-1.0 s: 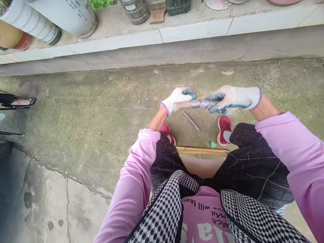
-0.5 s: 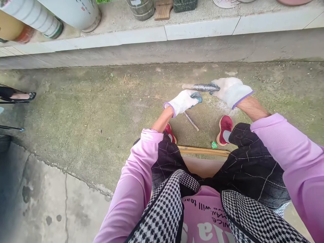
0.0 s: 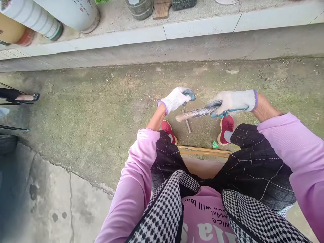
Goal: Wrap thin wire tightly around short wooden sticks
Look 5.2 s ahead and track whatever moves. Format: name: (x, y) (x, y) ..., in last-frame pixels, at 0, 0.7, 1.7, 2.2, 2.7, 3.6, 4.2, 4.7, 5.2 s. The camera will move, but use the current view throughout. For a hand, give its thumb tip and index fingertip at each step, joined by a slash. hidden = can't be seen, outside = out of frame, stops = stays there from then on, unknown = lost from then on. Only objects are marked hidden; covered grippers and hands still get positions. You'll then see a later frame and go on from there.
thick wooden stick wrapped in wire: (200, 113) (208, 72) (211, 59) (204, 74) (200, 110) (202, 92) (197, 97) (203, 60) (202, 90)
thin short stick with wire: (187, 122) (184, 120) (185, 119) (185, 120) (182, 115) (188, 117) (190, 111) stops
left hand: (192, 99)/(193, 99) (198, 98)/(198, 99) (197, 104)/(201, 104) (199, 108)/(202, 109) (190, 95)/(190, 96) (194, 101)/(197, 102) (195, 94)/(194, 96) (199, 99)/(202, 100) (193, 98)/(193, 97)
right hand: (211, 117)/(210, 115) (214, 83)/(214, 81) (204, 81)/(212, 72) (211, 85)/(212, 82) (208, 114)/(209, 112) (210, 95)/(209, 94) (202, 107)/(201, 103) (202, 78)/(204, 73) (210, 97)/(210, 95)

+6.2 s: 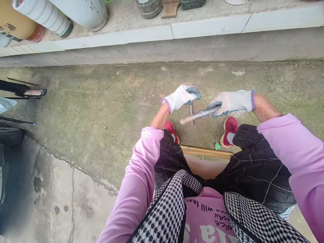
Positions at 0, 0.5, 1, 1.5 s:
thick wooden stick wrapped in wire: (203, 114) (199, 80) (195, 77) (197, 81)
left hand: (200, 98)/(198, 98) (198, 93)/(199, 93) (205, 81)/(200, 85) (209, 79)/(201, 87)
right hand: (211, 117)/(213, 114) (201, 92)/(208, 90) (200, 89)/(198, 86) (195, 94)/(199, 90)

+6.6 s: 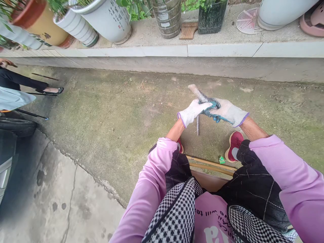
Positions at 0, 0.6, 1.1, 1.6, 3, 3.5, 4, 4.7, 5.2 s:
thick wooden stick wrapped in wire: (206, 101) (205, 101) (205, 101) (206, 99) (208, 93) (208, 95) (207, 94) (212, 111) (212, 117)
right hand: (201, 114)/(203, 107) (202, 114)/(204, 107) (202, 115)/(204, 107) (202, 113)/(205, 106) (203, 108)/(211, 107) (204, 108)/(212, 106) (204, 107)/(211, 105) (221, 116)/(221, 116) (219, 127)/(220, 122)

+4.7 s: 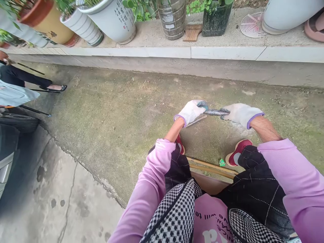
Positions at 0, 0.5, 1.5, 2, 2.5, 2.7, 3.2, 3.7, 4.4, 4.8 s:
thick wooden stick wrapped in wire: (214, 113) (214, 119) (212, 105) (210, 102) (210, 102) (210, 102) (210, 102) (209, 102) (209, 101) (211, 97)
left hand: (206, 111)/(207, 109) (206, 112)/(207, 111) (212, 112)/(214, 108) (216, 109)/(215, 102) (215, 107)/(213, 100) (216, 108)/(213, 101) (218, 107)/(215, 101) (213, 106)/(212, 99) (215, 105)/(214, 98) (215, 105)/(212, 101)
right hand: (223, 119)/(223, 118) (221, 129)/(222, 125) (213, 118)/(217, 114) (210, 115)/(217, 114) (211, 114)/(214, 110) (209, 115)/(215, 111) (207, 117)/(215, 115) (207, 118)/(213, 115) (211, 109)/(217, 115) (208, 107)/(216, 109)

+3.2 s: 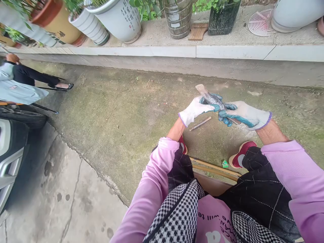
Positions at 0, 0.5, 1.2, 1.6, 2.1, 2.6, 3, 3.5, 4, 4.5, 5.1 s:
thick wooden stick wrapped in wire: (215, 102) (214, 102) (215, 101) (216, 97) (221, 96) (218, 108) (215, 121) (220, 96) (224, 97) (218, 121) (219, 105)
thin short stick with wire: (200, 124) (200, 124) (200, 124) (200, 124) (203, 127) (204, 127) (203, 128) (202, 128) (202, 130) (201, 131) (199, 131)
left hand: (224, 107)/(220, 101) (218, 106)/(218, 99) (221, 105)/(219, 98) (220, 105)/(217, 101) (211, 111)/(214, 110) (204, 115)/(207, 116) (210, 112)/(214, 112) (216, 109)/(212, 106) (212, 112)/(213, 115) (208, 115)/(212, 117) (210, 105)/(210, 108)
right hand: (212, 117)/(220, 115) (212, 118)/(218, 115) (216, 108)/(222, 115) (213, 107)/(221, 109) (225, 105)/(226, 103) unknown

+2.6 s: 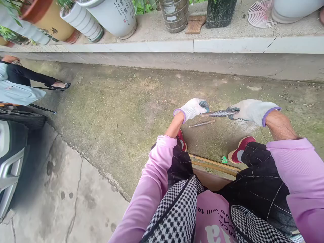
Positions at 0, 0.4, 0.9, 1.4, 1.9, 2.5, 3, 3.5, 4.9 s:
thick wooden stick wrapped in wire: (217, 104) (213, 118) (218, 92) (223, 92) (216, 118) (217, 101) (214, 95) (219, 111) (221, 115)
thin short stick with wire: (202, 124) (202, 125) (201, 125) (200, 127) (199, 128) (197, 127) (197, 128) hidden hidden
left hand: (203, 111)/(206, 113) (209, 108)/(212, 108) (215, 105)/(211, 102) (211, 109)/(212, 112) (206, 112)/(210, 114) (209, 101)/(208, 104) (212, 104)/(210, 108) unknown

